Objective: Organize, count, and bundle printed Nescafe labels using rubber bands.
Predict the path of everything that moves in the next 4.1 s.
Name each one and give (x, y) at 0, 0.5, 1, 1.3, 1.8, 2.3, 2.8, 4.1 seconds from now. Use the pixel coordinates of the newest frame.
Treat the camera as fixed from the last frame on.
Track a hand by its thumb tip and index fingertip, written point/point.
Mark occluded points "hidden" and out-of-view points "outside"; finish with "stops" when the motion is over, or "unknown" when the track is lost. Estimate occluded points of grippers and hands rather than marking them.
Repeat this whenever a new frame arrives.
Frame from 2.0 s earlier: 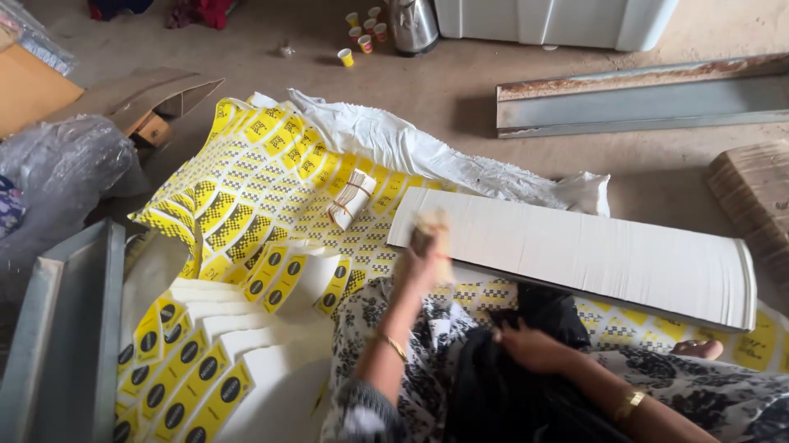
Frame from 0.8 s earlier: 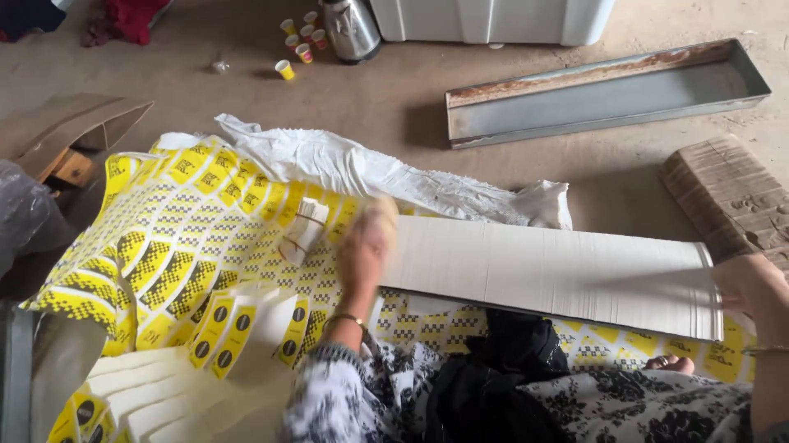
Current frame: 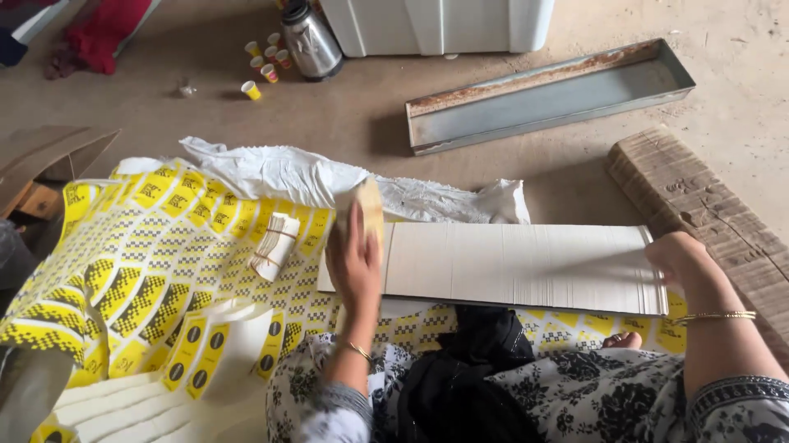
long metal tray packed with white paper blanks: (493, 266) (480, 266) (490, 262) (490, 259) (487, 255) (447, 263) stops
cream paper bundle with red and orange rubber bands: (366, 219) (401, 230) (428, 230) (439, 243) (454, 230) (433, 219) (461, 228) (564, 263)
left hand: (385, 235)/(371, 206) (411, 238)/(401, 214) (428, 235)/(421, 208) (443, 259)/(437, 229) (455, 246)/(446, 214) (445, 245)/(431, 220) (468, 258)/(461, 230) (551, 267)/(554, 230)
right hand: (683, 265)/(687, 271) (638, 261)/(644, 271) (640, 253)/(650, 258) (633, 247)/(643, 256) (625, 251)/(641, 255) (600, 249)/(598, 256) (640, 221)/(622, 209) (402, 413)/(395, 381)

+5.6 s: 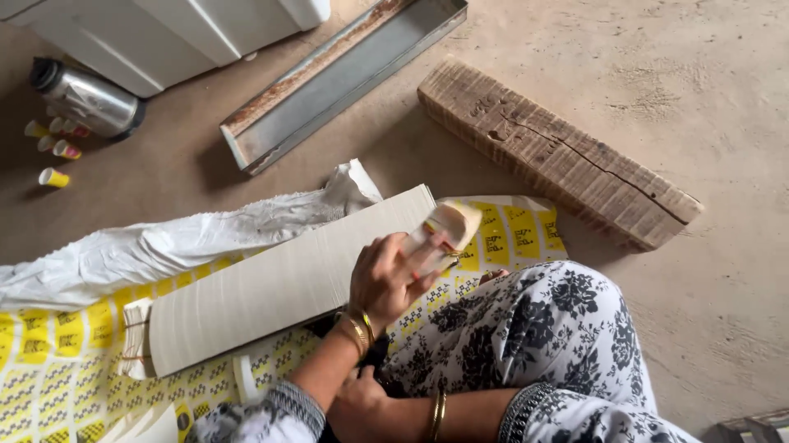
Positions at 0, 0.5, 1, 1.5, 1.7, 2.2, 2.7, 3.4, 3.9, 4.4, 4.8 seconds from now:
long metal tray packed with white paper blanks: (300, 281) (300, 281) (327, 260) (309, 252) (285, 224) (327, 260) (325, 250) (322, 235) (360, 222) (351, 209) (333, 246)
cream paper bundle with red and orange rubber bands: (444, 236) (538, 201) (515, 214) stops
left hand: (439, 281)/(443, 247) (506, 227)/(498, 190) (192, 306)/(186, 323) (196, 293)/(193, 310) (170, 293)/(164, 299) (199, 311)/(206, 317) (238, 272)/(216, 270) (429, 182)/(392, 163) (474, 177)/(431, 141) (466, 177)/(415, 129) (321, 288)/(313, 269)
right hand: (336, 425)/(327, 395) outside/(327, 423) (457, 191)/(480, 188) (468, 192)/(484, 190) (476, 169)/(489, 153) (474, 193)/(501, 179) (490, 175)/(494, 169) (465, 182)/(453, 184) (464, 189)/(465, 186) (465, 182)/(468, 179) (482, 183)/(477, 180)

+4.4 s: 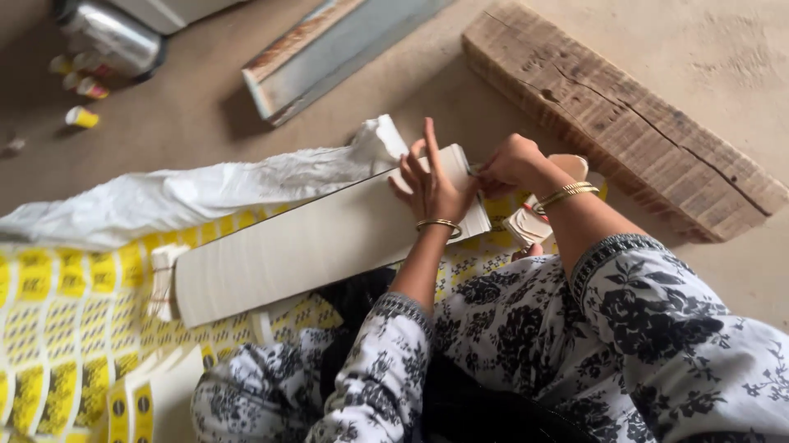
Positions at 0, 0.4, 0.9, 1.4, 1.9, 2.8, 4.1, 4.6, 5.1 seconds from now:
long metal tray packed with white paper blanks: (333, 236) (320, 256) (333, 286) (241, 341) (241, 341) (241, 341) hidden hidden (340, 237)
cream paper bundle with red and orange rubber bands: (542, 207) (542, 207) (542, 207) (533, 241) (290, 244) (418, 207) (177, 328) (17, 351) (173, 296)
left hand: (478, 184)/(417, 125) (306, 307)/(295, 288) (204, 307)/(184, 317) (538, 276)/(524, 227) (316, 241)/(311, 236) (425, 252)/(411, 217) (138, 331)/(166, 322) (56, 354)/(5, 368) (172, 290)/(131, 271)
right hand: (477, 182)/(480, 177) (496, 178)/(490, 173) (510, 199)/(522, 190) (550, 110)/(542, 108) (484, 114)/(478, 114) (479, 103)/(470, 104) unknown

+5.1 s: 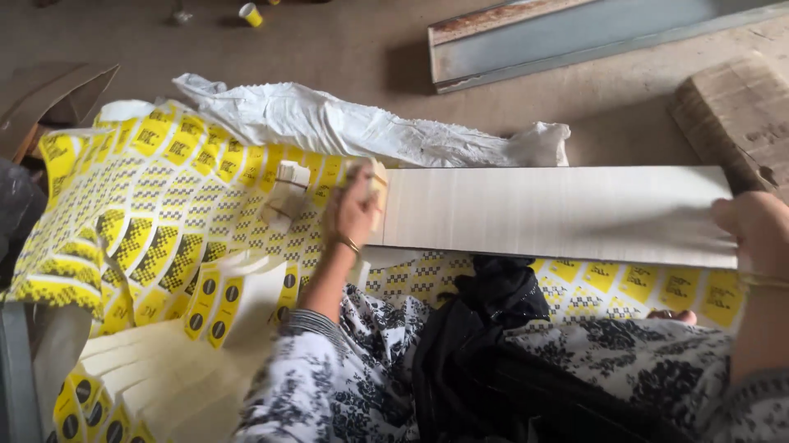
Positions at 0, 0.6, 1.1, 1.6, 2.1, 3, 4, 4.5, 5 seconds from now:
long metal tray packed with white paper blanks: (542, 215) (550, 235) (551, 230) (552, 226) (554, 230) (556, 240) (576, 250) stops
cream paper bundle with red and orange rubber bands: (367, 197) (415, 220) (295, 202) (370, 198) (402, 228) (459, 220) (494, 193) (547, 198) (609, 236)
left hand: (375, 190)/(357, 153) (409, 215)/(395, 184) (320, 221)/(287, 197) (372, 201)/(363, 167) (393, 216)/(379, 186) (451, 220)/(452, 186) (500, 223)/(487, 186) (541, 220)/(544, 182) (599, 242)/(609, 204)
right hand: (745, 209)/(760, 227) (724, 210)/(753, 249) unknown

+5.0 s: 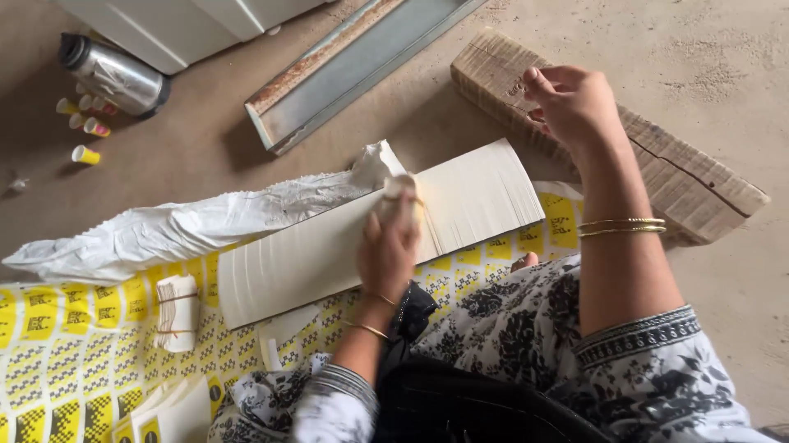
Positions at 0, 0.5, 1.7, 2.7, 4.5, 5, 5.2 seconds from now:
long metal tray packed with white paper blanks: (380, 235) (380, 235) (380, 235) (380, 235) (373, 230) (338, 233) (310, 224)
cream paper bundle with red and orange rubber bands: (403, 209) (438, 160) (528, 193) (382, 139) stops
left hand: (410, 215)/(396, 182) (448, 190)/(432, 156) (525, 207)/(529, 170) (506, 171)/(473, 112) (247, 268)/(256, 281) (214, 273)/(238, 281) (189, 287)/(210, 281)
right hand: (526, 76)/(530, 82) (544, 64)/(544, 69) (619, 28)/(611, 30) (520, 148)/(528, 146) (553, 166)/(572, 171) (522, 171)/(558, 170) (508, 154)/(536, 139)

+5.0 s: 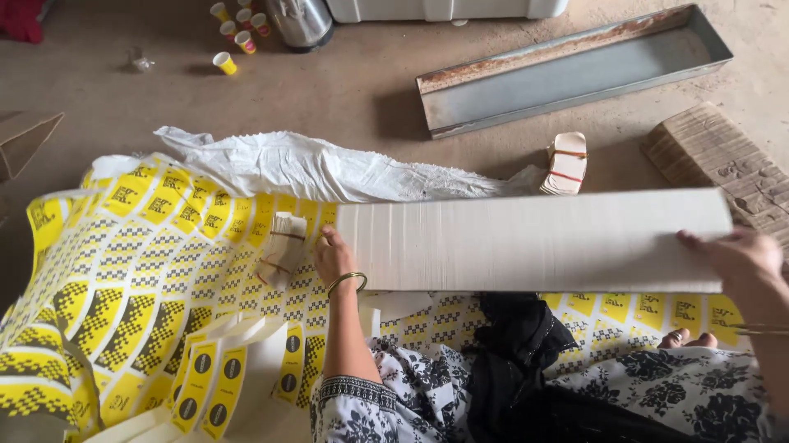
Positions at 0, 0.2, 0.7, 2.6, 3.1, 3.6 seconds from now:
long metal tray packed with white paper blanks: (530, 242) (536, 227) (548, 274) outside outside outside
left hand: (327, 226)/(334, 241) (311, 233)/(318, 233) (315, 255)/(331, 278) outside outside outside
right hand: (676, 244)/(707, 255) (687, 226)/(712, 222) (713, 253)/(742, 241) unknown

